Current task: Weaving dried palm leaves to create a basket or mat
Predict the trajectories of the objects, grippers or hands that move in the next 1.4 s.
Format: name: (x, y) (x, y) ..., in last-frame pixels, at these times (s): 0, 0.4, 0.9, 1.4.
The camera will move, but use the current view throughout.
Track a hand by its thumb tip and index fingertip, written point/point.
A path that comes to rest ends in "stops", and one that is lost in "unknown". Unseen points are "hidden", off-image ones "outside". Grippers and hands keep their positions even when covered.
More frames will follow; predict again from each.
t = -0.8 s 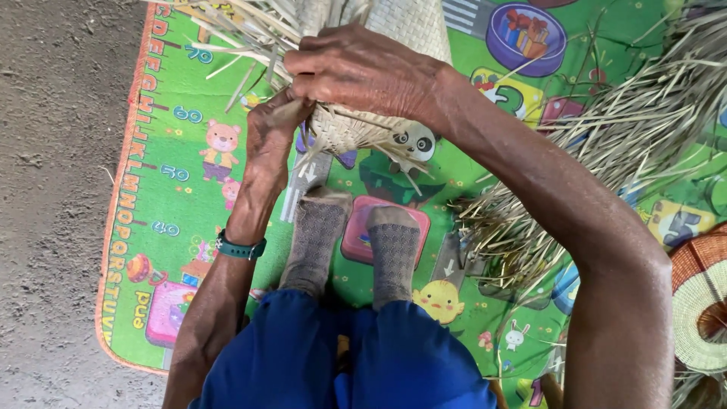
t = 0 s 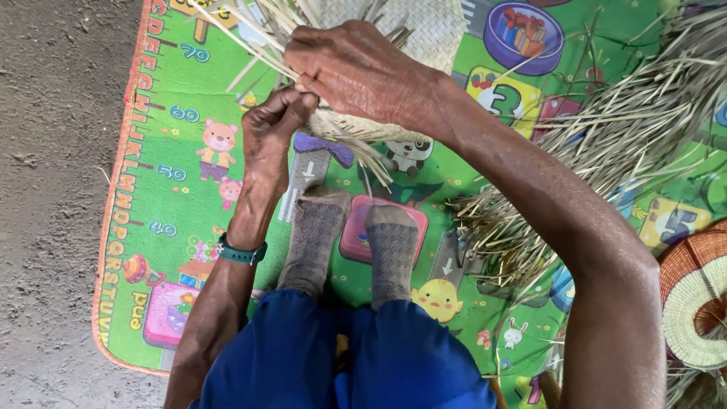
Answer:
right hand: (309, 76)/(319, 73) (308, 77)/(316, 80) (322, 60)/(325, 64) (321, 73)/(317, 77)

